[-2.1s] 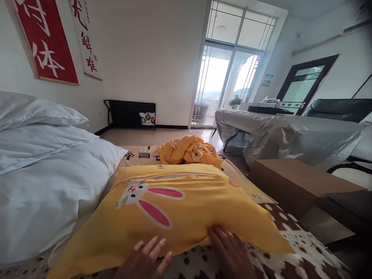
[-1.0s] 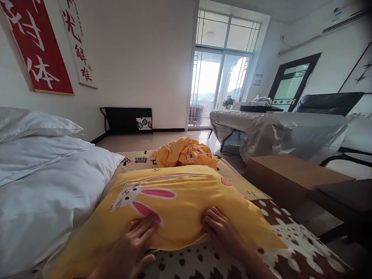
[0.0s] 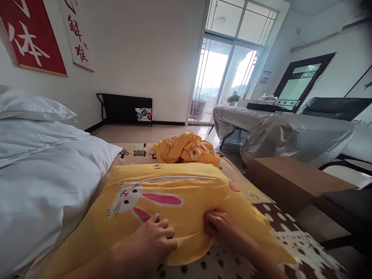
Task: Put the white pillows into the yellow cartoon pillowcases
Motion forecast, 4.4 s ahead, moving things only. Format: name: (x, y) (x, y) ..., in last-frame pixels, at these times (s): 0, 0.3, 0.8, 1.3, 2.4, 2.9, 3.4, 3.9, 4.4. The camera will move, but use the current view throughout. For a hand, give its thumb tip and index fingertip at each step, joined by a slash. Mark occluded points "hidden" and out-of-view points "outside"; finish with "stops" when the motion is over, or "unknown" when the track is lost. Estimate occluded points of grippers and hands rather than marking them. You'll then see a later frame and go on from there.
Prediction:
pillow in yellow bunny pillowcase: (173, 209) (174, 205) (172, 210) (171, 210) (171, 210) (172, 208) (173, 204) (173, 202) (155, 201)
left hand: (166, 255)/(169, 255) (161, 217)/(166, 223) (193, 224)/(188, 215) (194, 211)/(188, 214) (196, 212)/(190, 210) (151, 186)/(148, 191) (151, 183)/(148, 183) (139, 154)/(136, 161) (99, 245)/(101, 232)
right hand: (206, 227)/(211, 232) (208, 229)/(216, 234) (216, 213)/(217, 218) (237, 210)/(244, 211) (214, 191)/(214, 196) (205, 186)/(206, 187) (203, 170)/(204, 174) (206, 158)/(213, 166) (236, 191)/(237, 203)

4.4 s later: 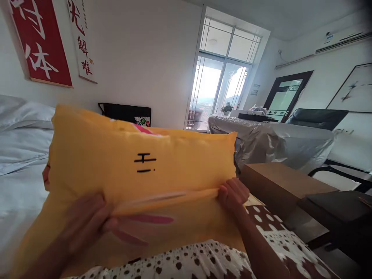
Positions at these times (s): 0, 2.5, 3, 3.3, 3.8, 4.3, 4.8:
pillow in yellow bunny pillowcase: (154, 194) hidden hidden hidden (155, 213) (163, 199) (165, 198)

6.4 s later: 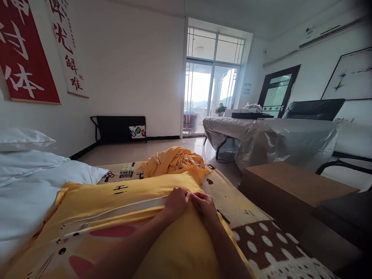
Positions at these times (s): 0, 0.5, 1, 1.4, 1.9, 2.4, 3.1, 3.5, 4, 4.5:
left hand: (190, 193)/(190, 198) (187, 196)/(188, 196) (191, 196)/(188, 198) (187, 197)/(189, 198) (189, 195)/(187, 199) (190, 196)/(188, 199) (180, 196)/(181, 201) (166, 197)/(167, 202) (163, 204)/(166, 205) (160, 202)/(160, 205)
right hand: (190, 193)/(191, 197) (190, 194)/(192, 199) (190, 193)/(193, 200) (189, 194)/(192, 200) (190, 193)/(192, 200) (192, 195)/(192, 200) (186, 197)/(183, 198) (186, 196)/(184, 199) (178, 201)/(172, 197) (178, 200)/(175, 205)

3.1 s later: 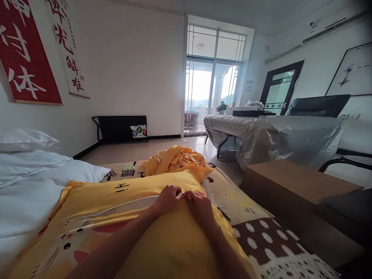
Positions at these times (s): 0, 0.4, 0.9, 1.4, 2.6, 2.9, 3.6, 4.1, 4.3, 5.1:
pillow in yellow bunny pillowcase: (142, 227) (142, 227) (143, 227) (144, 228) (132, 230) (129, 229) stops
left hand: (181, 193)/(182, 199) (167, 195)/(167, 200) (164, 201)/(167, 203) (161, 200)/(161, 203) (136, 210)/(139, 208) (134, 213)/(137, 210) (134, 212)/(136, 213) (120, 210)/(125, 214) (118, 209)/(123, 216) (94, 220)/(104, 218)
right hand: (187, 195)/(184, 196) (187, 194)/(185, 197) (178, 199)/(172, 194) (179, 198)/(176, 202) (150, 204)/(146, 201) (143, 208)/(140, 207) (143, 208)/(141, 213) (145, 204)/(143, 211) (133, 209)/(130, 210) (134, 211)/(130, 219)

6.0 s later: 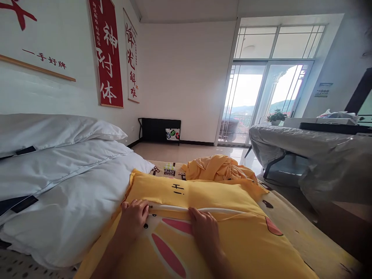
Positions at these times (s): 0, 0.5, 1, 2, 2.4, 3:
left hand: (146, 205)/(148, 211) (144, 203)/(142, 212) (142, 202)/(138, 211) (132, 201)/(131, 206) (134, 197)/(132, 204) (126, 194)/(132, 191)
right hand: (194, 211)/(189, 215) (194, 211)/(189, 215) (193, 211)/(189, 214) (192, 211)/(188, 216) (194, 212)/(189, 215) (193, 210)/(189, 207)

